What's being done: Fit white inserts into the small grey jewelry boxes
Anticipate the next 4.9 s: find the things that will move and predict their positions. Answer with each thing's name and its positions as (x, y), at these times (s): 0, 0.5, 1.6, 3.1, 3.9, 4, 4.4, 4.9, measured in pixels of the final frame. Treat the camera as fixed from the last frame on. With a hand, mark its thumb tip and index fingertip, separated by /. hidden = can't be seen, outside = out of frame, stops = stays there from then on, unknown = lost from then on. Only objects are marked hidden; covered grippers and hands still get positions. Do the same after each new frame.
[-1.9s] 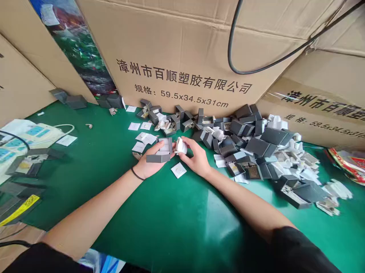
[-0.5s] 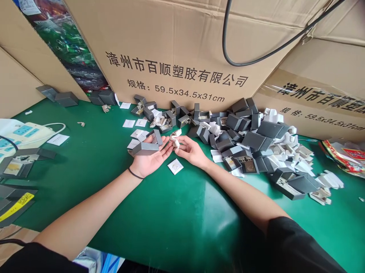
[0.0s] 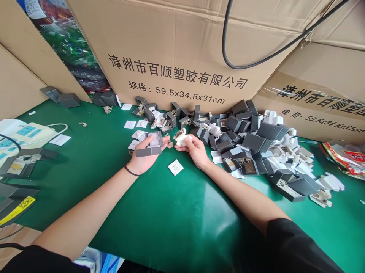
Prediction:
small grey hinged jewelry box: (150, 146) (153, 148) (159, 153) (158, 156) (149, 152) stops
white folded box insert: (182, 138) (181, 140) (180, 149) (109, 110) stops
left hand: (154, 135)/(163, 136) (156, 137)/(162, 137) (164, 142)/(172, 145) (162, 145)/(170, 146) (153, 137)/(160, 137) (153, 136)/(160, 136) stops
right hand: (185, 137)/(181, 138) (185, 137)/(181, 140) (173, 158)/(170, 142) (158, 130)/(158, 122) (180, 145)/(176, 143) stops

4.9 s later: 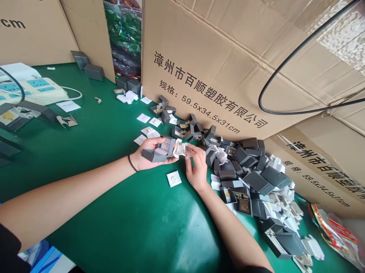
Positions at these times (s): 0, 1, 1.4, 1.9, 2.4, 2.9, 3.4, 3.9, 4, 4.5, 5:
small grey hinged jewelry box: (159, 151) (160, 150) (160, 151) (164, 159) (161, 150) (164, 153) (164, 155) (164, 155) (164, 155) (164, 157) (168, 154)
white folded box insert: (180, 149) (184, 150) (184, 151) (186, 152) (186, 145) (182, 149) (182, 149) (182, 151) (182, 151) (183, 152) (190, 150)
left hand: (166, 140)/(171, 140) (168, 140)/(174, 141) (169, 141)/(175, 142) (173, 149)/(178, 149) (168, 140)/(176, 142) (170, 143)/(177, 143) (170, 145)/(178, 144) (172, 145)/(179, 146) (172, 145)/(179, 146) (172, 148)/(178, 149) (173, 149)/(173, 144)
right hand: (189, 158)/(183, 154) (195, 153)/(190, 145) (194, 153)/(190, 144) (189, 157)/(185, 148) (192, 156)/(185, 148) (185, 158)/(183, 146) (183, 158)/(183, 146) (181, 159)/(185, 144) (181, 159)/(185, 144) (181, 160)/(184, 144) (187, 156)/(191, 146)

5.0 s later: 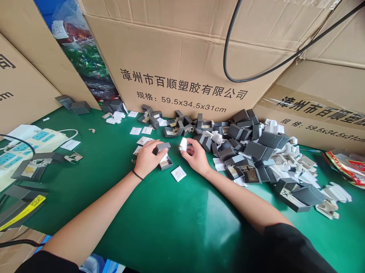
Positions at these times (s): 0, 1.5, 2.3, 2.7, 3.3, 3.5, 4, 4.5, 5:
small grey hinged jewelry box: (164, 155) (170, 154) (169, 151) (169, 151) (169, 151) (169, 151) (172, 152) stops
white folded box insert: (184, 145) (175, 151) (173, 152) (173, 152) (172, 151) (173, 152) (176, 153) (177, 154) (176, 158)
left hand: (167, 150)/(166, 145) (173, 161)/(172, 137) (173, 160)/(168, 134) (173, 160)/(171, 137) (173, 159)/(172, 136) (172, 159)/(172, 136) (174, 160)/(174, 139) (174, 160)/(171, 133) (173, 162)/(172, 135)
right hand: (182, 151)/(184, 140) (175, 158)/(174, 145) (177, 161)/(178, 159) (180, 162)/(177, 159) (180, 161)/(173, 159) (178, 162)/(175, 160) (179, 160)/(177, 149) (177, 158)/(173, 153) (177, 161)/(174, 159)

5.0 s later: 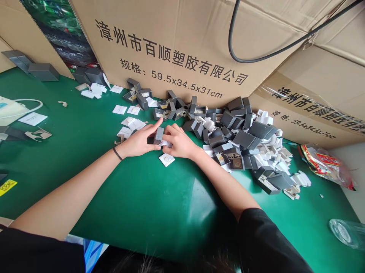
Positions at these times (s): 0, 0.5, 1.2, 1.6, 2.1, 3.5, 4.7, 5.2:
small grey hinged jewelry box: (160, 137) (160, 137) (160, 134) (161, 136) (162, 137) (165, 140) (170, 144) (167, 143)
white folded box insert: (164, 143) (164, 143) (162, 142) hidden hidden (172, 139) hidden (173, 143)
left hand: (161, 147)/(161, 118) (161, 145)/(164, 123) (158, 142)/(164, 124) (162, 145)/(166, 126) (162, 145)/(166, 128) (158, 143)/(164, 131) (160, 144)/(171, 141) (160, 145)/(168, 133)
right hand: (165, 147)/(162, 144) (161, 147)/(161, 142) (161, 148)/(162, 141) (162, 147)/(163, 147) (163, 145)/(165, 149) (179, 131)/(173, 131) (173, 140)/(169, 135) (172, 134)/(168, 136)

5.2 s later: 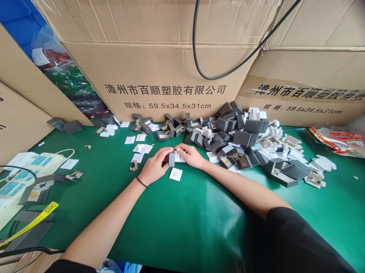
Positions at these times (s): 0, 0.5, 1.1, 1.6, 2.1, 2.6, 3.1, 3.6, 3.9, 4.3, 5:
small grey hinged jewelry box: (173, 159) (171, 155) (167, 150) (168, 150) (166, 150) (169, 151) (170, 153) (167, 149) (176, 154) (177, 157) (173, 150)
white folded box insert: (179, 157) (176, 155) (169, 150) (170, 151) (170, 151) (172, 152) (173, 156) (171, 152) hidden hidden hidden
left hand: (168, 161)/(173, 150) (173, 162)/(171, 148) (166, 154)/(166, 148) (166, 154)/(166, 144) (169, 156)/(164, 145) (167, 156)/(165, 142) (169, 160)/(165, 143) (165, 153)/(164, 142) (169, 161)/(171, 148) (170, 166)/(177, 155) (167, 160)/(171, 148)
right hand: (176, 149)/(174, 152) (177, 150)/(174, 150) (176, 156)/(172, 149) (174, 159)/(171, 154) (174, 159)/(170, 154) (173, 165)/(173, 156) (172, 168)/(169, 153) (175, 161)/(169, 151) (172, 157)/(174, 156) (175, 162)/(180, 159) (170, 160)/(170, 140)

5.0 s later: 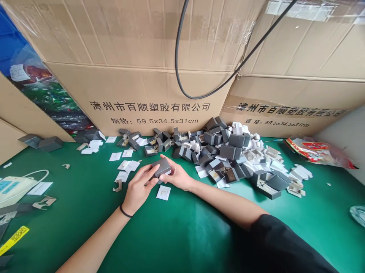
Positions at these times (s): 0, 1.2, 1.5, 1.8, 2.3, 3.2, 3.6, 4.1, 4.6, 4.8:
small grey hinged jewelry box: (161, 168) (220, 138) (234, 131) stops
small grey hinged jewelry box: (134, 141) (134, 141) (134, 141) (134, 141) (134, 141) (135, 143) (118, 146) (160, 165) (113, 164) (124, 167)
left hand: (155, 180)/(158, 167) (211, 162)/(216, 153) (151, 170)/(157, 167) (112, 168)/(114, 162) (135, 175)/(138, 168) (140, 149)/(137, 138) (130, 155)/(113, 139) (147, 168)/(159, 160) (100, 159)/(119, 155) (111, 163)/(128, 159)
right hand: (158, 180)/(159, 157) (257, 111)/(248, 118) (176, 157)/(180, 168) (170, 167)/(173, 177) (171, 174)/(162, 172) (180, 175)/(172, 177) (179, 174)/(171, 178) (167, 182)/(161, 176) (164, 180)/(157, 176) (162, 185)/(157, 181)

